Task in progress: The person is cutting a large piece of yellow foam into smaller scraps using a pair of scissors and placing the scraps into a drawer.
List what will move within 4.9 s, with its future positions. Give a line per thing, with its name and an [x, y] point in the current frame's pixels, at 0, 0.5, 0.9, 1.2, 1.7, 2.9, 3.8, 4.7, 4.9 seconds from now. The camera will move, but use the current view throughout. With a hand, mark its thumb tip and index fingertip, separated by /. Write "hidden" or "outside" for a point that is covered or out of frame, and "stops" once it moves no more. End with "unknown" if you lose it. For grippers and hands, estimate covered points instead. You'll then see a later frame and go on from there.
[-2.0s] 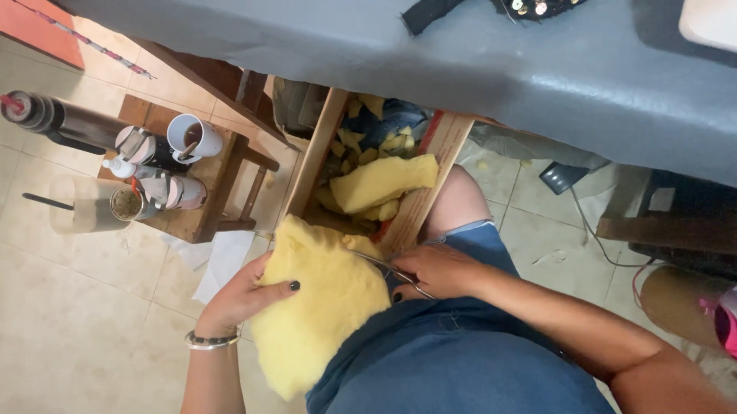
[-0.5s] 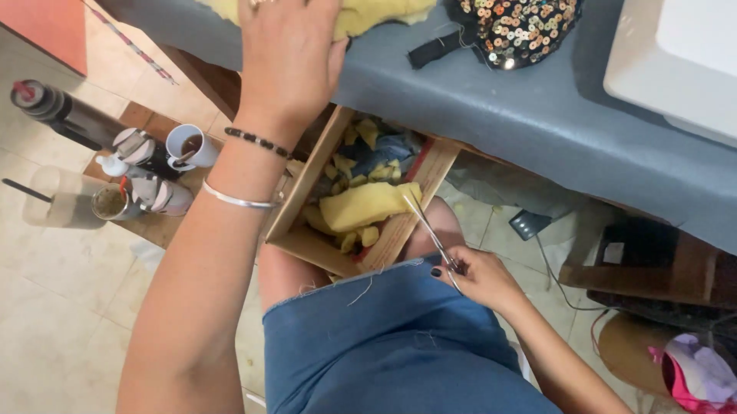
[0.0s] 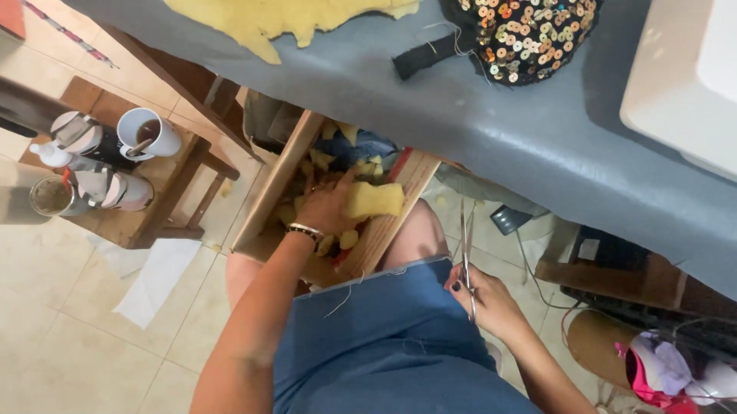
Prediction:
thick yellow foam strip: [363, 201] [329, 251] [316, 292] [295, 285] [268, 281] [272, 283] [268, 285] [281, 284] [279, 283]
metal scissors: [465, 259] [388, 269] [349, 279] [348, 283] [364, 279] [360, 299] [360, 281] [348, 289] [353, 282]
left hand: [361, 223]/[355, 170] [344, 273]/[319, 210] [333, 306]/[304, 252] [314, 303]/[283, 254] [269, 305]/[256, 261] [277, 308]/[271, 265] [274, 308]/[269, 265] [291, 304]/[286, 262] [286, 305]/[278, 260]
right hand: [450, 280]/[448, 278] [379, 290]/[382, 296] [336, 292]/[358, 319] [339, 295]/[361, 320] [363, 301]/[376, 312] [356, 328]/[377, 318] [362, 309]/[377, 313] [343, 316]/[368, 322] [355, 307]/[373, 316]

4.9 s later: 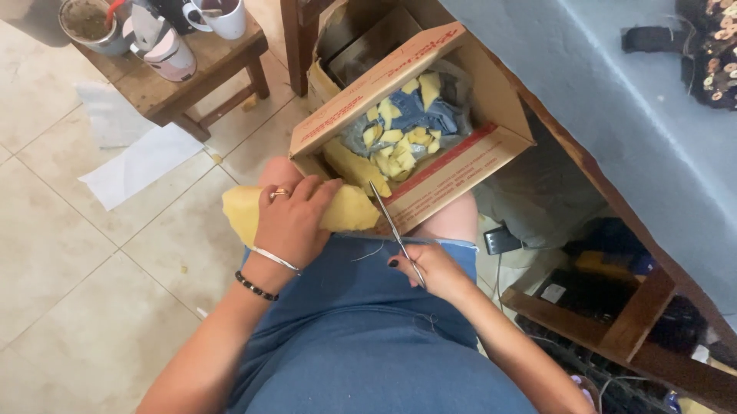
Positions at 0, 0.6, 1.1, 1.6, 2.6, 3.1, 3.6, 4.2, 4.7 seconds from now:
thick yellow foam strip: [322, 209] [343, 220] [332, 213] [327, 217] [330, 220] [325, 218] [398, 201] outside outside
metal scissors: [396, 236] [394, 236] [391, 233] [403, 260] [391, 245] [403, 238] [531, 221] outside outside
left hand: [322, 233]/[334, 187] [361, 244]/[347, 191] [343, 237]/[331, 186] [341, 245]/[351, 193] [341, 245]/[354, 194] [341, 245]/[343, 189] [412, 225]/[415, 145] outside [450, 122]/[513, 50]
right hand: [391, 259]/[404, 274] [381, 258]/[386, 260] [382, 255]/[393, 274] [392, 280]/[405, 274] [383, 266]/[397, 281] [400, 262]/[409, 276] [530, 301]/[521, 276] outside outside

